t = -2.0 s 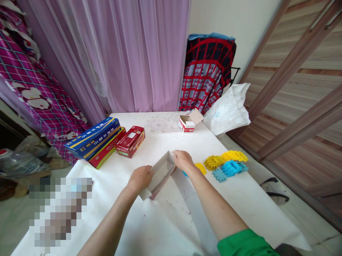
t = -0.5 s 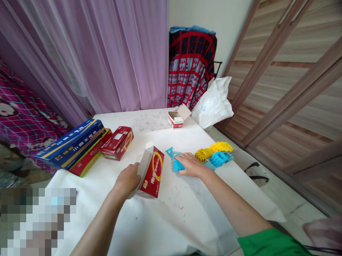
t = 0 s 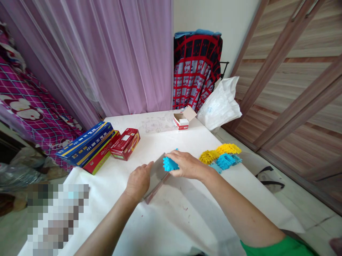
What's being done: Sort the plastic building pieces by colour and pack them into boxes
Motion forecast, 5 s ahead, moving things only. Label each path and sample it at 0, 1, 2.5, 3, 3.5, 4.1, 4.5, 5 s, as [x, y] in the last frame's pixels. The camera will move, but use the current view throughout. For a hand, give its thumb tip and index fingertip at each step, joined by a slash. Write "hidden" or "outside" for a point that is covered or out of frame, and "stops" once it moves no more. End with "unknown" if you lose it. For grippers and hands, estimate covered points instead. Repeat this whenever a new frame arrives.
long red cardboard box: [157, 179] [157, 186] [155, 181] [155, 182] [159, 177] stops
stack of bright blue solid square pieces: [170, 164] [170, 173] [173, 170] stops
stack of teal square frame pieces: [235, 159] [235, 159] [235, 159] [235, 159] [235, 159] [236, 158] [236, 159] [244, 164]
left hand: [146, 172]/[152, 162] [152, 205]/[154, 172] [140, 199]/[141, 177] [140, 198]/[142, 176] [151, 187]/[145, 170] stops
right hand: [172, 171]/[165, 159] [175, 181]/[166, 170] [184, 156]/[176, 151] [204, 149]/[197, 144] [237, 157]/[234, 151] [231, 161]/[237, 155] [232, 163]/[239, 157] [241, 167]/[249, 163]

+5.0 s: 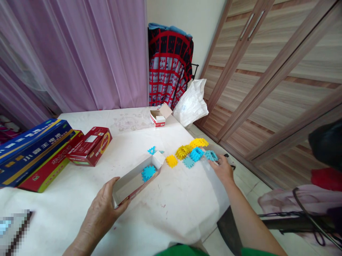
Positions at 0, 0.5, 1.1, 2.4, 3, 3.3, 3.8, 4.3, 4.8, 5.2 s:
long red cardboard box: [136, 181] [139, 179] [138, 180] [138, 179] [142, 178] stops
stack of teal square frame pieces: [211, 156] [165, 165] [143, 173] [136, 182] [143, 177] stops
teal solid square piece: [189, 162] [189, 162] [189, 162] [189, 162] [189, 162] [189, 162] [189, 163] [188, 164] [139, 182] [133, 187]
left hand: [127, 195]/[120, 178] [130, 195]/[123, 177] [133, 195]/[125, 178] [133, 194]/[126, 178] [133, 194]/[125, 177] [133, 193]/[124, 177] [134, 193]/[126, 176] [134, 195]/[125, 176] [134, 196]/[124, 175] [131, 198]/[123, 175]
right hand: [209, 159]/[215, 155] [167, 172]/[170, 159] [142, 181]/[146, 165] [137, 185]/[144, 188] [163, 168]/[160, 167] [200, 158]/[200, 155] [188, 166]/[191, 160] [186, 167]/[190, 159] [137, 188]/[142, 173] [131, 193]/[138, 180]

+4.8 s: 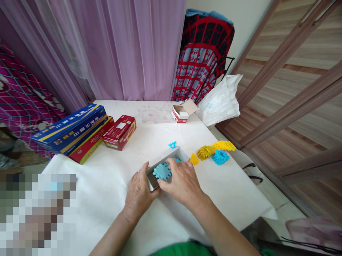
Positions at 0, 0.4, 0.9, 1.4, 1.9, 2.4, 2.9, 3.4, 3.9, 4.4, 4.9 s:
teal solid square piece: [162, 172] [155, 176] stops
stack of bright blue square frame pieces: [220, 156] [220, 156] [220, 156] [220, 156] [220, 156] [221, 153] [221, 155] [209, 147] [179, 155] [179, 159] [179, 159]
right hand: [161, 178]/[166, 165] [155, 181]/[161, 171] [193, 168]/[187, 169] [164, 179]/[156, 183] [226, 156]/[231, 149] [217, 154]/[221, 147] [220, 158]/[221, 149] [206, 153]/[209, 140] [177, 161]/[181, 146] [207, 156]/[205, 152] [217, 161]/[222, 154]

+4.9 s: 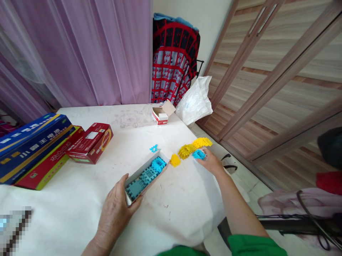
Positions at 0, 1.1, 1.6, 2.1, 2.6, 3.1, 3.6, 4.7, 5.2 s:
long red cardboard box: [145, 176] [147, 177] [147, 178] [147, 178] [145, 178] [145, 179] [146, 179] [139, 184] [140, 183]
small stack of bright blue square frame pieces: [199, 154] [198, 154] [176, 158] [152, 170] [145, 177] [144, 179] [144, 180] [139, 184] hidden
bright blue square window piece: hidden hidden [194, 157] [194, 157] [194, 157] [194, 157] [194, 157] [199, 157] [129, 188]
left hand: [139, 193]/[128, 174] [138, 194]/[129, 177] [139, 194]/[130, 176] [141, 194]/[131, 177] [140, 194]/[131, 177] [140, 194]/[131, 177] [140, 195]/[131, 177] [129, 202]/[119, 184] [131, 201]/[121, 183]
right hand: [197, 159]/[202, 151] [197, 158]/[200, 151] [177, 164]/[178, 152] [153, 175]/[154, 164] [157, 170]/[155, 172] [152, 171]/[153, 174] [152, 172]/[148, 174] [199, 159]/[202, 156] [135, 191]/[138, 183]

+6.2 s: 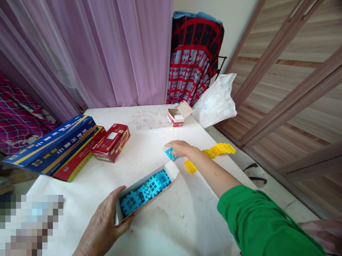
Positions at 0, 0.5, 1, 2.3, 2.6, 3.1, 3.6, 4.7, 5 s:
teal triangle piece: [174, 157] [176, 156] [147, 188] [137, 199] [137, 199] [137, 199] [137, 199] hidden hidden
bright blue triangle piece: [169, 152] [169, 152] [169, 152] [169, 152] [168, 154] [160, 176] [158, 181] hidden hidden
left hand: [128, 212]/[123, 189] [130, 211]/[126, 188] [134, 209]/[129, 187] [134, 210]/[130, 187] [134, 210]/[129, 187] [134, 210]/[130, 187] [134, 209]/[130, 187] [133, 210]/[130, 184] [133, 212]/[121, 181]
right hand: [173, 152]/[165, 147] [179, 159]/[175, 155] [153, 190]/[151, 185] [172, 148]/[163, 144] [172, 156]/[165, 153] [165, 177]/[158, 171] [166, 166]/[164, 168] [181, 156]/[175, 147] [180, 157]/[175, 151]

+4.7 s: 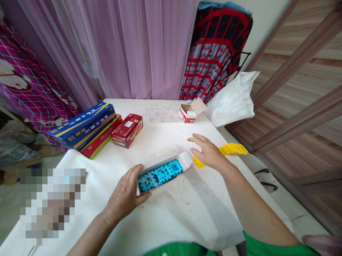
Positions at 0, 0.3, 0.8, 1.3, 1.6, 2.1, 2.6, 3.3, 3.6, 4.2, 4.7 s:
left hand: [144, 190]/[143, 167] [145, 191]/[137, 163] [125, 186]/[122, 173] [139, 178]/[134, 164] [139, 178]/[133, 161] [129, 167]/[125, 157] [132, 139]/[136, 145] [144, 182]/[146, 171] [140, 180]/[145, 169] [146, 194]/[149, 179] [143, 184]/[151, 171]
right hand: [192, 149]/[186, 140] [190, 149]/[185, 144] [188, 156]/[183, 155] [180, 165]/[175, 163] [180, 163]/[174, 157] [181, 142]/[176, 137] [165, 138]/[164, 141] [180, 161]/[173, 160] [179, 161]/[172, 159] [178, 171]/[170, 165] [176, 170]/[166, 161]

